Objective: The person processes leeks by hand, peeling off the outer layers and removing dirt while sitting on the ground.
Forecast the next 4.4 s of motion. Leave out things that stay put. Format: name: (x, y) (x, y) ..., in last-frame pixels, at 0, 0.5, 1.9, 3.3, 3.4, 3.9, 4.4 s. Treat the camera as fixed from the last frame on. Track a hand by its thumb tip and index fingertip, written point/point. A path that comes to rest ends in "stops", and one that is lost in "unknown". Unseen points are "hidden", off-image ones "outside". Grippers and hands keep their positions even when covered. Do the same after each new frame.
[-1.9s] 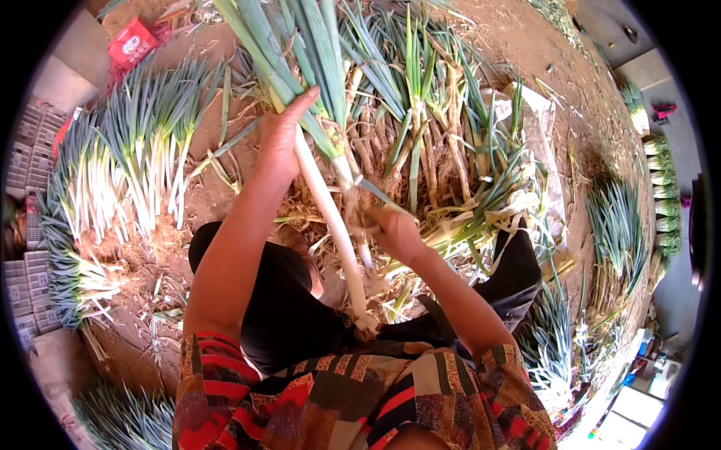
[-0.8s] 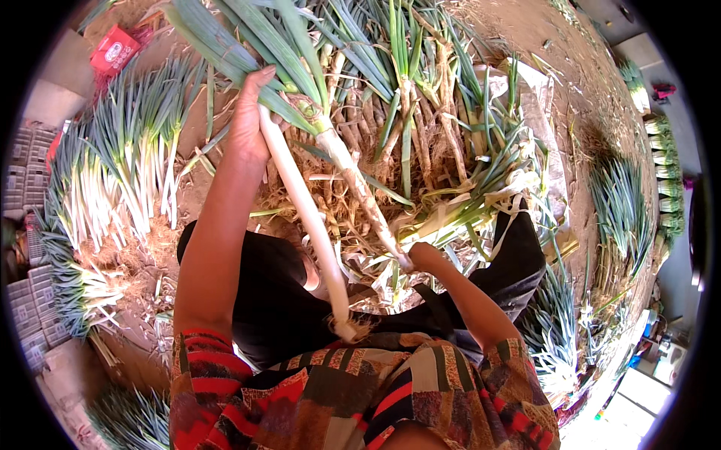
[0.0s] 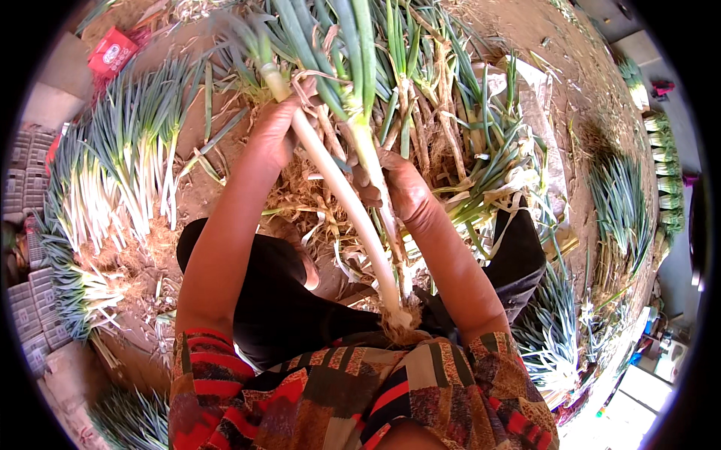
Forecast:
thick peeled white leek: (324, 163) (322, 170) (309, 167) (240, 154) (255, 148) (255, 147) (194, 166)
long leek with blue-green leaves: (367, 152) (358, 165) (342, 140) (281, 113) (279, 102) (281, 109) (229, 125)
left hand: (310, 83)/(310, 89) (335, 102)/(333, 97) (301, 79)/(303, 79) (229, 59)/(236, 63) (232, 56)/(232, 63) (230, 72)/(229, 75) (180, 90)/(187, 85)
right hand: (375, 145)/(357, 161) (360, 116)/(351, 119) (379, 227)/(375, 225) (411, 220)/(409, 221) (419, 205)/(418, 207) (411, 200)/(416, 193) (495, 228)/(490, 229)

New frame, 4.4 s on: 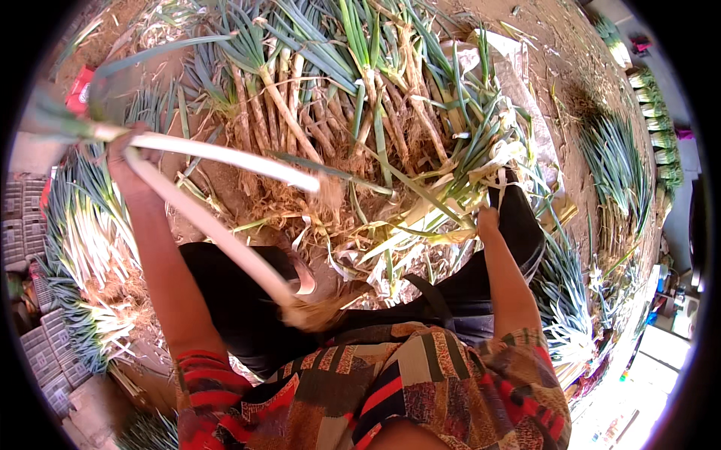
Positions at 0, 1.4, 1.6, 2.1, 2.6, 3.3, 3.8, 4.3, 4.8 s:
thick peeled white leek: (171, 193) (202, 172) (206, 179) (205, 180) (208, 177) (202, 172) (230, 166) (237, 155) (230, 153)
long leek with blue-green leaves: (197, 148) (227, 108) (237, 117) (235, 121) (236, 115) (228, 120) (251, 130) (242, 132) (236, 136)
left hand: (146, 125)/(152, 119) (143, 125)/(149, 119) (148, 124)/(154, 121) (151, 119)/(162, 109) (151, 121)/(157, 117) (154, 114)/(160, 103) (190, 102)/(189, 102) (192, 105)/(188, 104) (181, 101)/(180, 106)
right hand: (492, 207)/(487, 209) (461, 163)/(456, 158) (410, 126)/(399, 124) (450, 168)/(449, 169) (455, 148)/(457, 147) (422, 190)/(422, 195) (392, 188)/(396, 188) (364, 225)/(364, 221) (370, 218)/(370, 202)

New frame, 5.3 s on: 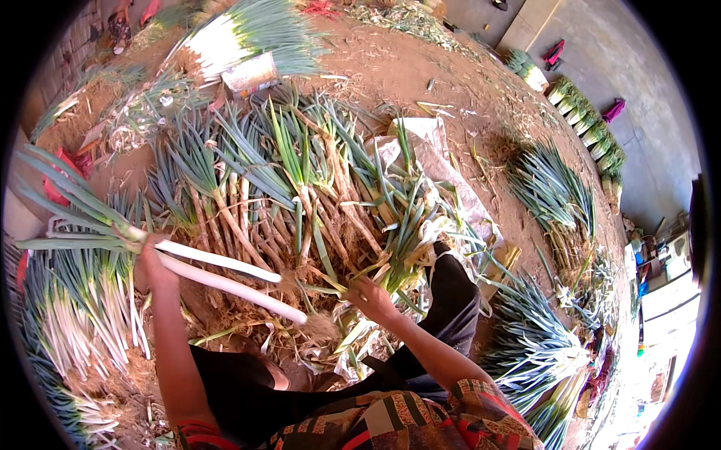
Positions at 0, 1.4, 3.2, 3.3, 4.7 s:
thick peeled white leek: (197, 276) (268, 266) (107, 278) (91, 301) (119, 398)
long leek with blue-green leaves: (201, 255) (288, 259) (126, 228) (106, 255) (138, 421)
left hand: (157, 235)/(157, 237) (306, 374)/(312, 362) (194, 375)/(187, 369) (174, 374)/(171, 370) (300, 335)/(299, 321)
right hand: (343, 300)/(348, 293) (282, 291)/(283, 285) (181, 332)/(173, 302) (188, 328)/(184, 306) (317, 243)/(320, 241)

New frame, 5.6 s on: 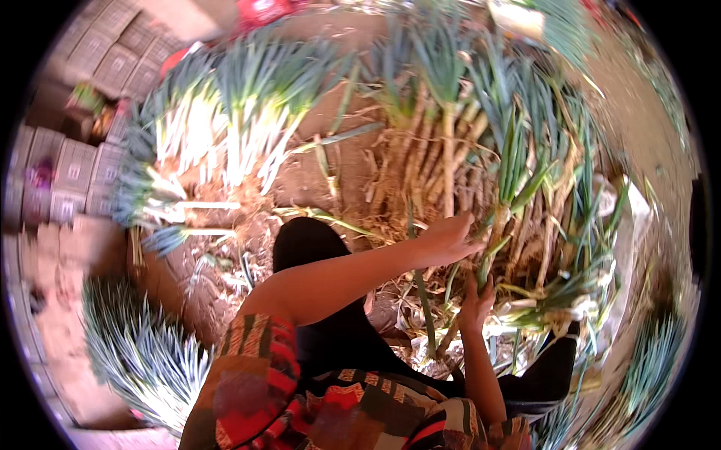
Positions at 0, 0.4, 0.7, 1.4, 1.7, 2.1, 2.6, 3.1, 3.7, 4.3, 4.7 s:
slender leek with bright green leaves: (497, 231) (419, 167) (417, 182) (502, 191) (486, 206) (441, 230) (448, 212) (457, 219) (442, 201) (436, 189) (410, 192)
left hand: (482, 249)/(466, 225) (419, 122)/(416, 127) (413, 134)/(419, 142) (452, 340)/(429, 321) (465, 201)/(452, 196) (472, 170)/(462, 164) (463, 150)/(454, 154) (469, 168)/(464, 168) (445, 137)/(441, 148) (425, 120)/(440, 134) (394, 109)/(418, 136)
right hand: (472, 275)/(473, 273) (435, 320)/(449, 306) (433, 267)/(438, 249) (507, 242)/(490, 264) (479, 269)/(472, 278) (474, 227)/(455, 230) (461, 281)/(465, 287) (459, 225)/(474, 226) (444, 329)/(444, 327) (449, 245)/(443, 239) (442, 275)/(426, 281)

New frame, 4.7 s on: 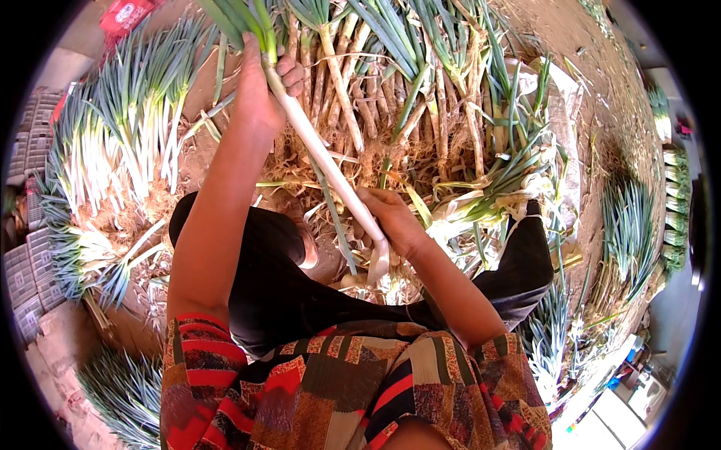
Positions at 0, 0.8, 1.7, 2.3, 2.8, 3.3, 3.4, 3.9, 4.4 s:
slender leek with bright green leaves: (297, 118) (300, 118) (284, 107) (309, 119) (305, 117) (324, 121) (323, 125) (318, 137) (310, 140)
thick leek with muddy stalk: (464, 96) (464, 96) (464, 96) (464, 96) (464, 96) (425, 136) (421, 151) (380, 138) (339, 136)
left hand: (248, 39)/(280, 54) (236, 33)/(251, 60) (243, 24)/(267, 31) (283, 34)/(311, 38) (282, 29)/(296, 36) (321, 37)/(332, 48) (328, 42)/(335, 53) (347, 64)/(340, 68) (333, 72)/(323, 72)
right hand: (362, 190)/(348, 203) (455, 197)/(451, 207) (336, 160)/(323, 168) (359, 163)/(345, 164) (447, 140)/(452, 140) (395, 194)/(393, 196) (389, 207)/(393, 203) (375, 229)/(394, 218) (363, 111)/(364, 112)

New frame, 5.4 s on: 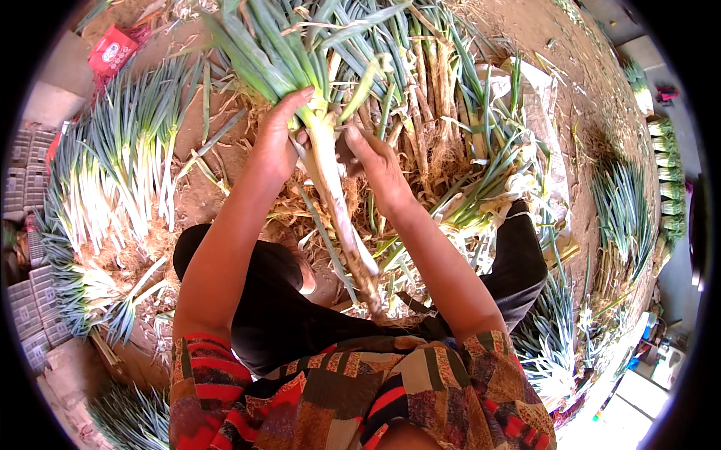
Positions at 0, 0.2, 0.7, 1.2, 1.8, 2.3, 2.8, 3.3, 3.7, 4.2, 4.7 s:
slender leek with bright green leaves: (309, 163) (305, 170) (302, 166) (299, 173) (312, 178) (308, 161) (311, 174) (288, 160) (283, 144) (289, 151) (287, 153)
thick leek with muddy stalk: (327, 163) (327, 166) (322, 160) (352, 161) (340, 169) (333, 163) (330, 173) (311, 152) (309, 141) (314, 153) (314, 151)
left hand: (310, 84)/(316, 86) (307, 103)/(317, 100) (285, 97)/(294, 98) (304, 99)/(310, 100) (322, 110)/(316, 104) (310, 96)/(304, 92) (326, 114)/(317, 102) (281, 88)/(265, 81) (263, 78)/(267, 74) (278, 81)/(279, 81) (284, 81)/(282, 86)
right hand: (354, 132)/(341, 140) (339, 124)/(335, 125) (346, 176)/(341, 167) (370, 157)/(340, 171) (343, 111)/(334, 118) (395, 198)/(398, 206) (327, 156)/(339, 151) (332, 256)/(333, 255) (332, 165)/(328, 164) (336, 157)/(322, 163) (354, 193)/(335, 203)

